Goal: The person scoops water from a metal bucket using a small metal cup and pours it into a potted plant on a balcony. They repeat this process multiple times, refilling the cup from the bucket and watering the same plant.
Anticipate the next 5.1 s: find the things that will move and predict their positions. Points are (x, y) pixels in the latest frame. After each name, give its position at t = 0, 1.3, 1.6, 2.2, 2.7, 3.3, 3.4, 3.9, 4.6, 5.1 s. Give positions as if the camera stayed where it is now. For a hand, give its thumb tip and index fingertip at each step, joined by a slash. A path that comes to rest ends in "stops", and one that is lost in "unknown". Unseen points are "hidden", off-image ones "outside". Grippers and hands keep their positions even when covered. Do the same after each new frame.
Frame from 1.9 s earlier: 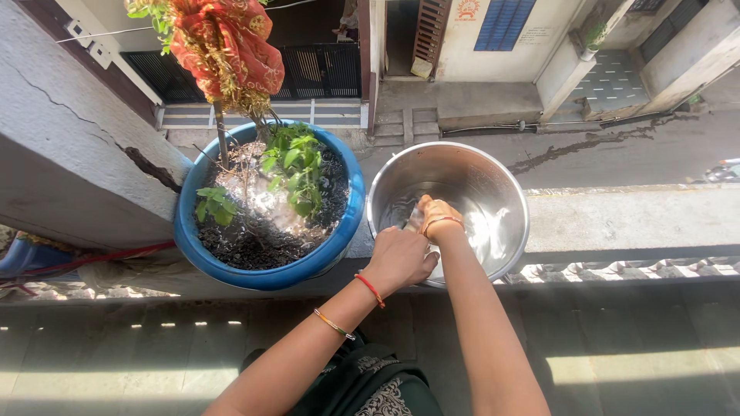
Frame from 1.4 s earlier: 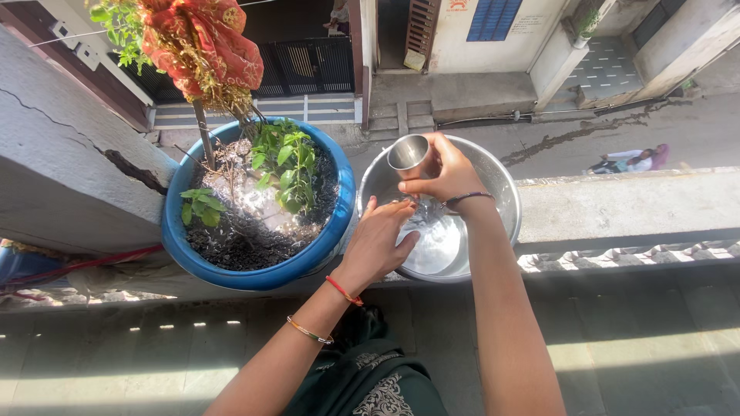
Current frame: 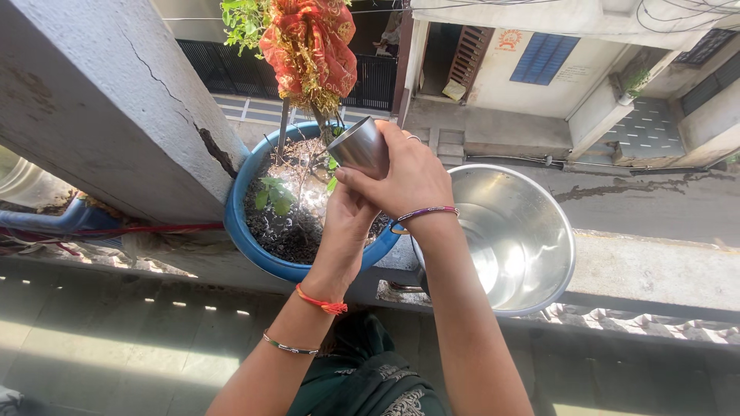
small steel cup: (360, 149) (324, 204) (319, 202) (312, 201) (306, 203) (287, 208) (281, 205) (275, 192) (261, 203) (253, 229)
left hand: (380, 190)/(377, 168) (354, 231)/(356, 216) (348, 229)/(349, 215) (341, 229)/(343, 213) (323, 238)/(334, 229) (277, 230)/(292, 215) (271, 225)/(288, 209) (261, 203)/(284, 199) (243, 207)/(268, 214) (235, 235)/(264, 235)
right hand: (341, 179)/(377, 126) (319, 240)/(335, 183) (313, 238)/(329, 186) (306, 237)/(319, 182) (291, 233)/(328, 202) (281, 198)/(308, 216) (279, 192)/(308, 218) (274, 177)/(311, 211) (257, 186)/(306, 223) (249, 215)/(309, 244)

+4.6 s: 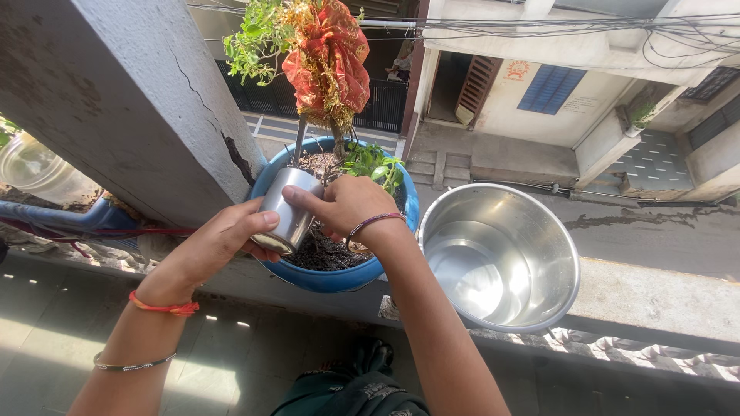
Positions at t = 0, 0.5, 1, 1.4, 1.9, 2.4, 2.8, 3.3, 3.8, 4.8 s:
small steel cup: (287, 210) (278, 234) (298, 242) (279, 233) (300, 216) (303, 214) (436, 219) (470, 244) (470, 243) (437, 166)
left hand: (271, 213)/(290, 221) (262, 238)/(286, 241) (281, 244)/(307, 244) (257, 230)/(279, 248) (280, 208)/(298, 232) (289, 215)/(305, 202) (442, 270)/(400, 189) (471, 289)/(458, 236) (469, 285)/(460, 242) (476, 268)/(434, 196)
right hand: (286, 193)/(326, 232) (277, 220)/(329, 252) (299, 227)/(349, 264) (279, 216)/(328, 252) (307, 194)/(346, 239) (308, 196)/(341, 235) (416, 227)/(455, 211) (461, 248)/(480, 235) (458, 255)/(478, 231) (429, 202)/(445, 144)

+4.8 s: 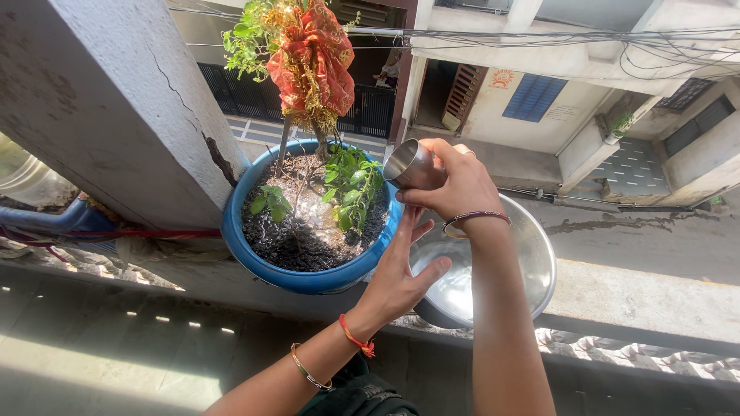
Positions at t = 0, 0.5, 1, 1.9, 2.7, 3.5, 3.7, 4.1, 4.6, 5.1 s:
small steel cup: (413, 166) (402, 160) (398, 159) (395, 160) (391, 159) stops
left hand: (450, 265)/(410, 196) (443, 257)/(407, 193) (441, 254)/(407, 191) (440, 252)/(410, 192) (436, 249)/(407, 190) stops
right hand: (406, 202)/(421, 146) (397, 198)/(408, 139) (391, 197)/(403, 135) (387, 197)/(398, 136) (385, 196)/(395, 136) (386, 194)/(395, 136) stops

